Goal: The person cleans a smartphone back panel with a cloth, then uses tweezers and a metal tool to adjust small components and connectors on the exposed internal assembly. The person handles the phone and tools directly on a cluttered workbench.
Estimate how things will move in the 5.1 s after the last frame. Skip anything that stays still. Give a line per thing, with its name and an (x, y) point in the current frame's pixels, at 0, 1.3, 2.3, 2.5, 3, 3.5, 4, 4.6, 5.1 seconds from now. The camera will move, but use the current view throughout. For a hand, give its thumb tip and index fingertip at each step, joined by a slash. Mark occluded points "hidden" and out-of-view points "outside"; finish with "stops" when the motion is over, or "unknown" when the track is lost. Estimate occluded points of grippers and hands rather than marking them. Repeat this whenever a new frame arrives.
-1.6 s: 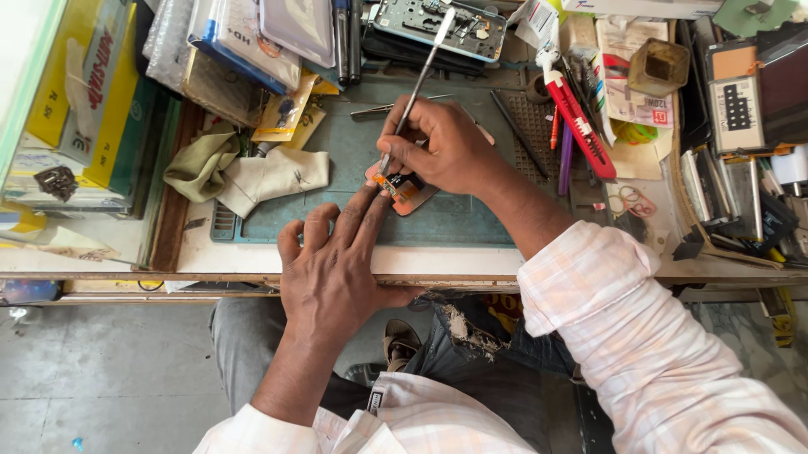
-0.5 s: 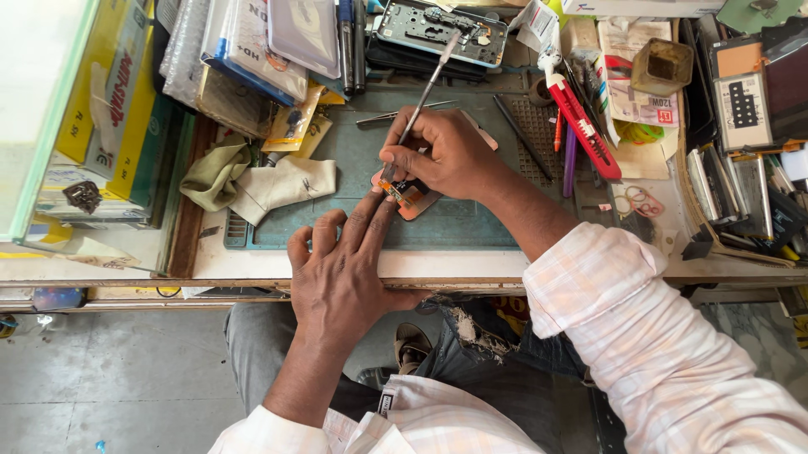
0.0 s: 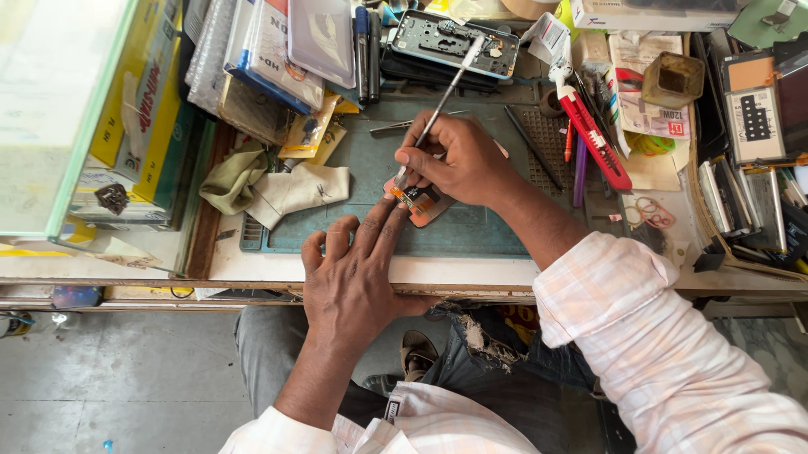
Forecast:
slim metal pry tool: (441, 106) (441, 112) (440, 118) (442, 122) (443, 143) (433, 108) (430, 111) (425, 119) (430, 112)

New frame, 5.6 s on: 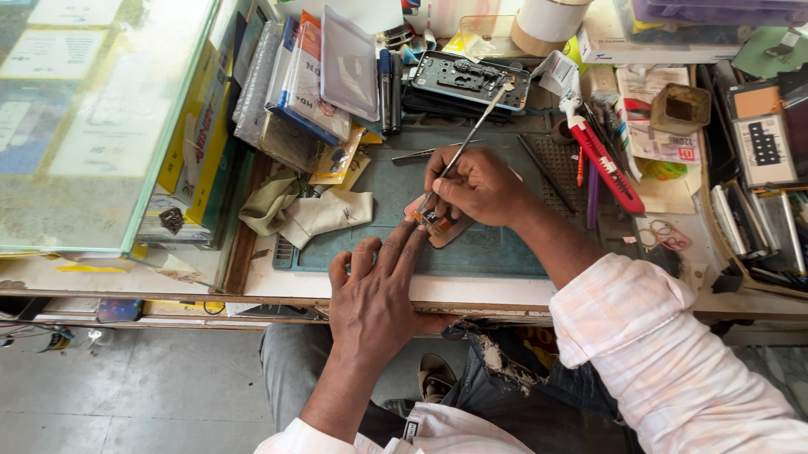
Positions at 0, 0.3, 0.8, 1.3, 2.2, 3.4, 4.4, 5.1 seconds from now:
left hand: (449, 334)/(417, 230) (448, 338)/(418, 226) (449, 341)/(420, 227) (448, 337)/(420, 226) (450, 336)/(418, 228) (449, 337)/(416, 230) (418, 251)/(400, 221) (404, 216)/(388, 212)

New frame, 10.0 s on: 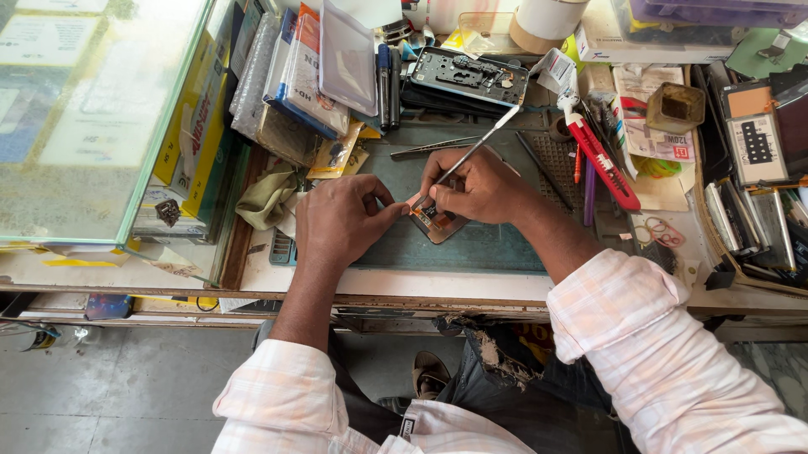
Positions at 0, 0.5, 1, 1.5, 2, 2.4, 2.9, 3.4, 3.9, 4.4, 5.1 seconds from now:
slim metal pry tool: (466, 156) (470, 151) (466, 157) (469, 152) (469, 151) (468, 155) (473, 149) (468, 157) (472, 150) (472, 148) (477, 145)

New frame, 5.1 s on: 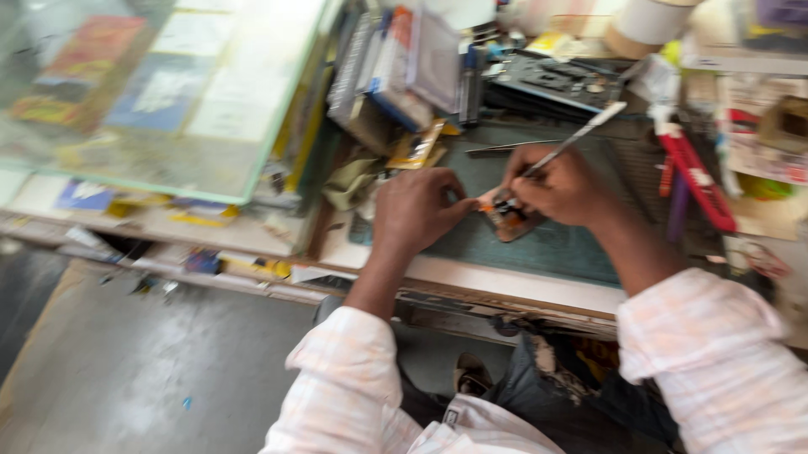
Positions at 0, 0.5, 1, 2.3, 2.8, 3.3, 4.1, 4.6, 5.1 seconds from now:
right hand: (517, 185)/(513, 187) (516, 182)/(508, 180) (510, 183)/(502, 177) (506, 175)/(506, 180) (505, 176)/(506, 182) (509, 177)/(500, 173) (509, 172)/(505, 179) (510, 173)/(510, 181) (504, 180)/(506, 185)

